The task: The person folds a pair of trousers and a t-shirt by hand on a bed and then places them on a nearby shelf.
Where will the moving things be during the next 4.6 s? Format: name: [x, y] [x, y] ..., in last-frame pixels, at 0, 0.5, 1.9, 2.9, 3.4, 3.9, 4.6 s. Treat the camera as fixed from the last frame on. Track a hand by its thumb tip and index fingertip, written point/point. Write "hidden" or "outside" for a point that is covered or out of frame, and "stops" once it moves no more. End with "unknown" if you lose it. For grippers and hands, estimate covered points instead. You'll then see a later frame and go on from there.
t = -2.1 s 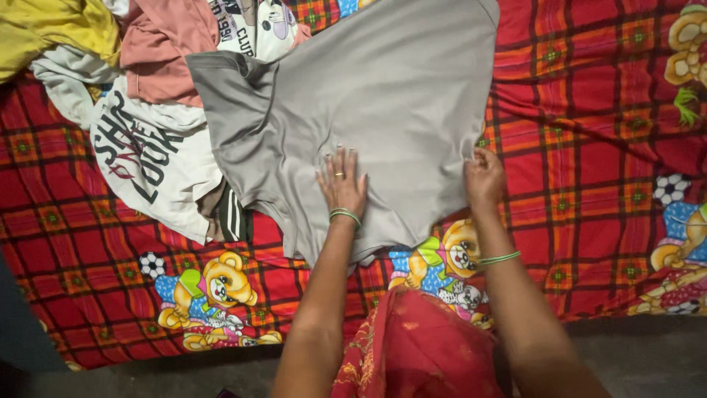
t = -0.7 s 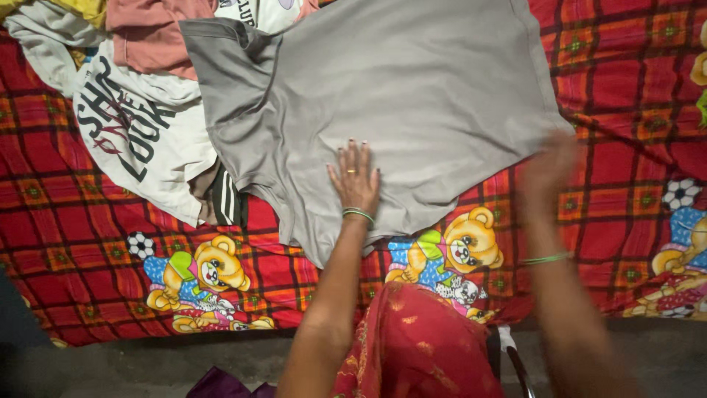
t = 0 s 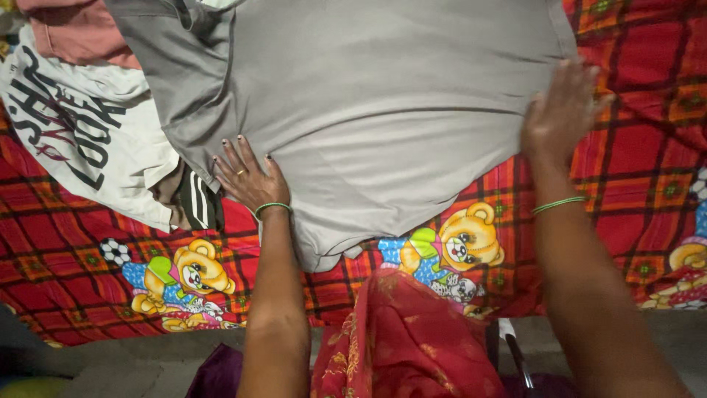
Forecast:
grey t-shirt: [359, 94] [361, 96] [399, 103] [409, 116] stops
left hand: [271, 158]/[241, 134] [323, 192]/[298, 161] [313, 190]/[286, 171] [304, 91]/[274, 57] [235, 68]/[193, 32] [256, 77]/[217, 45] [263, 143]/[231, 115]
right hand: [538, 96]/[570, 62] [555, 131]/[569, 116] [481, 149]/[498, 114] [354, 61]/[346, 27] outside [405, 21]/outside [563, 55]/[590, 19]

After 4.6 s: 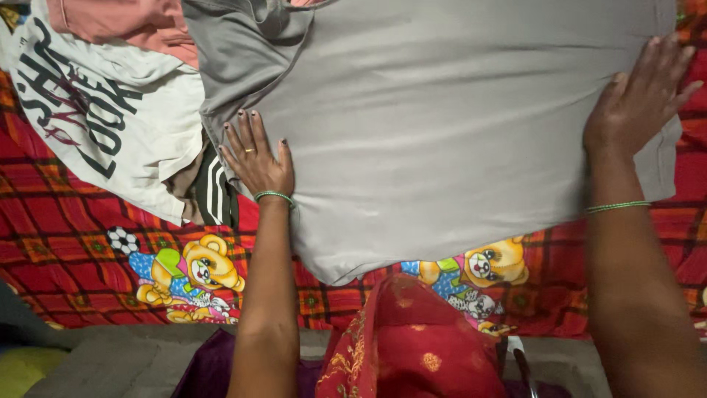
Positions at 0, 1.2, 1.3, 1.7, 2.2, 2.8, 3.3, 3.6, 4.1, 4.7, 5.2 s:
grey t-shirt: [442, 116] [438, 123] [438, 139] [447, 155] [459, 154] [459, 154] [459, 154] [459, 154] [459, 154] [454, 143] [449, 120]
left hand: [284, 141]/[254, 110] [214, 39]/[206, 29] [212, 75]/[204, 70] [282, 227]/[284, 217] [371, 154]/[356, 122] [274, 145]/[242, 117] [274, 145]/[243, 118] [275, 144]/[242, 117] [372, 292]/[369, 262] [325, 252]/[328, 244] [270, 164]/[260, 143]

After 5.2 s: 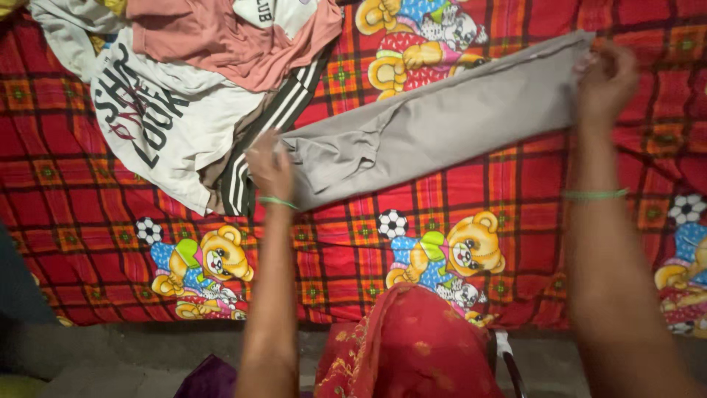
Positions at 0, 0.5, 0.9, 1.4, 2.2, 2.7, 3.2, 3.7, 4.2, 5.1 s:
grey t-shirt: [431, 127] [434, 131] [434, 131] [434, 131] [434, 131] [434, 131] [434, 131] [434, 131] [434, 131] [398, 141]
left hand: [288, 153]/[281, 135] [386, 169]/[376, 142] [359, 170]/[355, 146] [358, 170]/[358, 145] [322, 159]/[299, 137] [361, 152]/[344, 126] [451, 134]/[454, 100] [450, 136]/[452, 102] [452, 135]/[454, 101] [435, 137]/[430, 106]
right hand: [592, 57]/[596, 45] [415, 138]/[415, 111] [541, 68]/[566, 40] [547, 65]/[574, 36] [333, 170]/[325, 145] [374, 157]/[367, 128] [520, 81]/[542, 48] [525, 78]/[548, 47] [531, 82]/[555, 50] [519, 113]/[537, 86]

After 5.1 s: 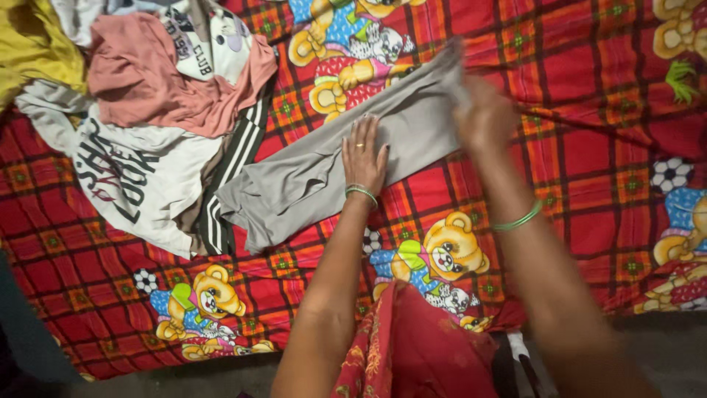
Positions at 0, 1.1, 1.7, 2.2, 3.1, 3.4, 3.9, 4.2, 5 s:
grey t-shirt: [359, 155] [332, 166] [332, 166] [332, 166] [356, 152] [357, 155] [335, 164] [342, 166] [342, 166]
left hand: [384, 146]/[372, 118] [379, 136]/[370, 108] [380, 136]/[372, 108] [381, 137]/[372, 109] [427, 171]/[429, 134] [408, 162]/[411, 134] [331, 163]/[324, 139] [370, 139]/[362, 113] [369, 141]/[363, 115]
right hand: [458, 108]/[467, 80] [381, 129]/[380, 100] [383, 130]/[381, 101] [383, 130]/[382, 102] [456, 115]/[463, 104] [433, 125]/[439, 106] [366, 146]/[362, 132] [368, 134]/[367, 107] [371, 132]/[369, 107]

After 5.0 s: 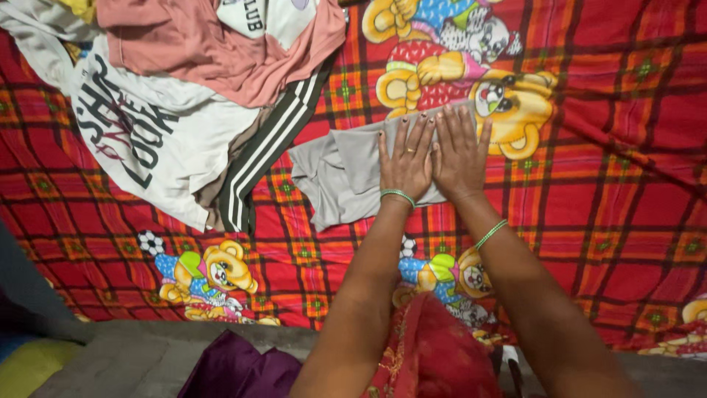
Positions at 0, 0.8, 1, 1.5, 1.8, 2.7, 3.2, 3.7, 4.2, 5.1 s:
grey t-shirt: [384, 166] [384, 166] [387, 163] [428, 168] [404, 166] [394, 173] [394, 173] [394, 173] [391, 171] [396, 186]
left hand: [428, 153]/[429, 124] [438, 171]/[433, 141] [446, 182]/[438, 153] [471, 173]/[483, 152] [374, 164]/[386, 150] [394, 168]/[386, 139] [394, 169]/[386, 142] [393, 168]/[385, 139] [420, 166]/[426, 154] [381, 206]/[384, 193]
right hand: [435, 145]/[440, 117] [456, 164]/[478, 133] [457, 168]/[477, 146] [492, 177]/[510, 160] [393, 206]/[401, 185] [396, 169]/[397, 141] [397, 168]/[397, 140] [404, 169]/[408, 140] [420, 192]/[431, 179] [412, 211]/[407, 203]

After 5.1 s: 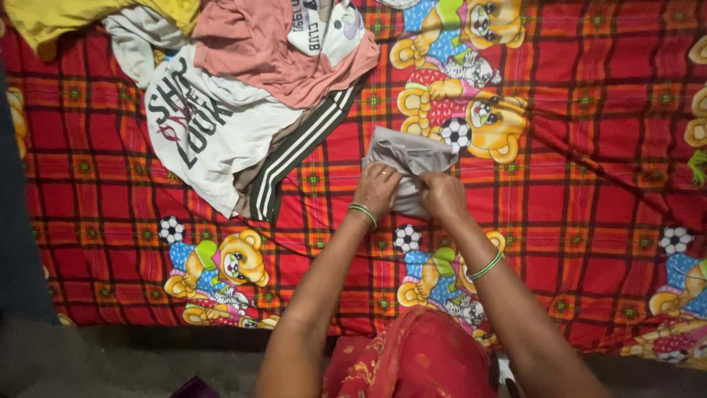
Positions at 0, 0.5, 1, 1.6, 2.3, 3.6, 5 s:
grey t-shirt: [409, 171] [413, 166] [413, 163] [412, 168] [416, 170] [620, 253] outside
left hand: [395, 188]/[399, 176] [404, 165]/[408, 142] [410, 155]/[412, 130] [391, 166]/[368, 141] [392, 174]/[375, 161] [578, 233]/[569, 205] outside
right hand: [423, 190]/[418, 184] [427, 161]/[428, 137] [414, 158]/[420, 132] [442, 170]/[462, 153] [435, 183]/[442, 178] [662, 280]/[668, 283] outside

